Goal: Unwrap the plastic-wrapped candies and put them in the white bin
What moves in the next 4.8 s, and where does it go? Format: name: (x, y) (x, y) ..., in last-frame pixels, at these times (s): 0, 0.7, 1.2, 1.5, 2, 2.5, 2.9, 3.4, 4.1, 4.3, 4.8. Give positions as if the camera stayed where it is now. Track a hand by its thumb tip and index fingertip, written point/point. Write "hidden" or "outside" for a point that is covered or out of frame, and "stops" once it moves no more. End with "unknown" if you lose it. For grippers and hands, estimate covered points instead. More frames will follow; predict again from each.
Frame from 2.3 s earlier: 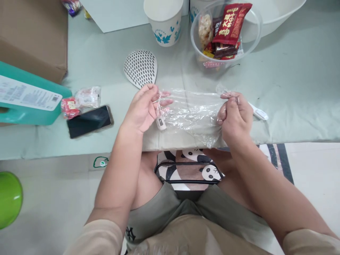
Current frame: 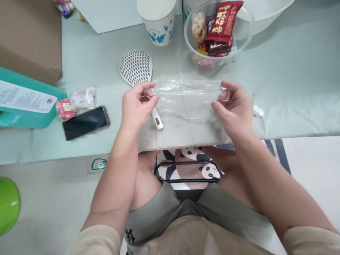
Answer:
clear plastic wrap sheet: (187, 98) (187, 100) (194, 91) (190, 89) (190, 100) (189, 99) (183, 103) (183, 97) (190, 101) (196, 103) (193, 110)
left hand: (160, 94)/(154, 87) (156, 75)/(151, 91) (168, 93)/(163, 86) (161, 93)/(153, 89) (168, 103)/(164, 94) (157, 94)/(153, 95) (162, 97)/(153, 96) (159, 94)/(151, 86) (161, 103)/(162, 102) (164, 107)/(167, 108) (169, 112)/(167, 116)
right hand: (213, 100)/(220, 87) (209, 97)/(213, 96) (214, 92)/(222, 99) (214, 94)/(221, 97) (212, 97)/(211, 95) (221, 94)/(219, 98) (209, 102)/(211, 102) (210, 100)/(215, 100) (223, 102)/(218, 102) (227, 104)/(221, 106) (219, 110)/(218, 112)

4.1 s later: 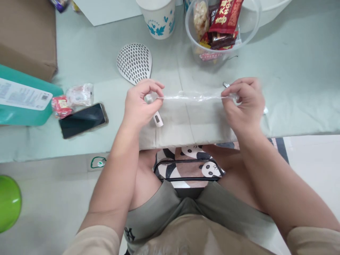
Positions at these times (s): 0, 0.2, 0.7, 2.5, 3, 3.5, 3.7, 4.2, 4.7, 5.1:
clear plastic wrap sheet: (191, 98) (198, 100) (194, 107) (178, 116) (178, 109) (180, 110) (188, 111) (219, 97) (196, 119) (199, 117)
left hand: (160, 99)/(161, 98) (163, 104)/(167, 105) (169, 109)/(167, 114) (166, 102)/(161, 79) unknown
right hand: (225, 98)/(221, 98) (230, 101)/(223, 102) (221, 107)/(220, 110) (189, 144)/(196, 142) (193, 129)/(190, 140) (195, 142)/(195, 146) (201, 131)/(196, 140) (221, 99)/(209, 88) (201, 113)/(196, 117) (201, 129)/(198, 135)

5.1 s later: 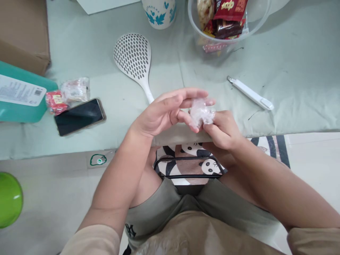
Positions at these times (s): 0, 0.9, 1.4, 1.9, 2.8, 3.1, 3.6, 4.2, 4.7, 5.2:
clear plastic wrap sheet: (202, 113) (219, 99) (209, 105) (205, 110) (199, 104) (199, 107) (201, 107) (186, 102) (168, 117) (160, 48)
left hand: (190, 99)/(209, 101) (202, 121)/(207, 75) (203, 117)/(204, 105) (203, 120)/(213, 101) (201, 111)/(202, 103) (201, 114)/(205, 105) (206, 116)/(205, 109) (205, 107)/(193, 113) (168, 124)/(176, 113) (153, 87)/(156, 90)
right hand: (203, 125)/(200, 132) (214, 120)/(200, 93) (209, 120)/(197, 105) (207, 127)/(200, 129) (200, 108)/(206, 103) (200, 108)/(205, 109) (200, 108)/(205, 105) (193, 109)/(198, 103) (162, 122)/(167, 118) (154, 50)/(162, 63)

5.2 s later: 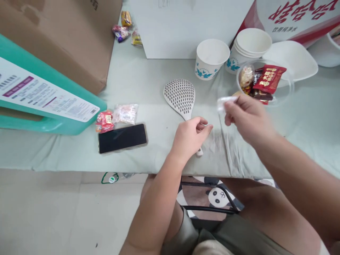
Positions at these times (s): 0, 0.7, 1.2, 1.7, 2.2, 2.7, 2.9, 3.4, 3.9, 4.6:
pale candy packet in plastic wrap: (125, 114) (125, 114) (125, 114) (135, 107) (237, 170) (267, 232) (258, 246) (251, 243) (245, 196) (239, 182)
white utility knife: (275, 136) (275, 136) (275, 136) (275, 136) (275, 136) (275, 136) (275, 136) (275, 136) (272, 133) (244, 207)
left hand: (210, 126)/(208, 127) (185, 118)/(187, 123) (114, 109)/(116, 101) (96, 115)/(97, 109) (170, 113)/(174, 120) (265, 219)/(254, 208) outside/(250, 240) (250, 247)/(238, 226) (248, 198)/(235, 184) (236, 181)/(232, 175)
right hand: (219, 102)/(223, 112) (203, 97)/(211, 109) (139, 119)/(134, 108) (133, 117)/(130, 101) (230, 185)/(246, 166) (249, 234)/(267, 214) (242, 248)/(261, 229) (245, 254)/(254, 231) (278, 160)/(280, 146) (247, 218)/(241, 216)

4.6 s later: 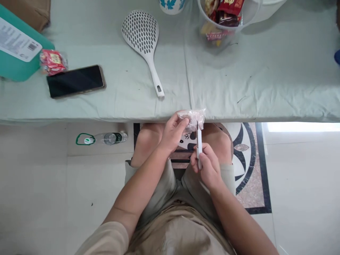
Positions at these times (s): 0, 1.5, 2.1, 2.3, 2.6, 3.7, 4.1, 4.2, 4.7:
pale candy packet in plastic wrap: (192, 119) (184, 125) (184, 125) (184, 126) (182, 125) (189, 133) (190, 135) (190, 134) (190, 129)
white utility knife: (199, 145) (187, 153) (188, 154) (188, 154) (210, 155) (217, 97) stops
left hand: (188, 118)/(188, 117) (185, 120)/(185, 119) (184, 119)/(186, 118) (184, 119)/(185, 119) (183, 120)/(183, 117) (189, 139)/(195, 122) (187, 140)/(193, 123) (188, 139)/(192, 121) (188, 128)/(189, 123)
right hand: (197, 150)/(194, 151) (183, 157)/(181, 162) (185, 158)/(182, 164) (185, 161)/(182, 166) (204, 161)/(199, 164) (201, 134)/(202, 135) (220, 122)/(221, 128) (228, 123)/(228, 128) (196, 139)/(194, 142)

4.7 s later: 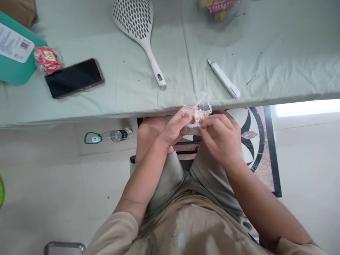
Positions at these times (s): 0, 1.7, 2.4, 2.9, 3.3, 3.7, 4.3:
pale candy packet in plastic wrap: (196, 115) (196, 61) (194, 70) (199, 61) (200, 67) (207, 61) (198, 72)
left hand: (193, 116)/(194, 111) (195, 68)/(187, 62) (155, 29)/(158, 49) (179, 63)/(169, 31) (170, 67)/(170, 47) (191, 88)/(200, 84) (173, 95)/(170, 97)
right hand: (202, 127)/(201, 130) (199, 70)/(207, 57) (202, 63)/(211, 54) (211, 56)/(223, 41) (209, 59)/(219, 47) (215, 54)/(225, 42) (204, 67)/(208, 55)

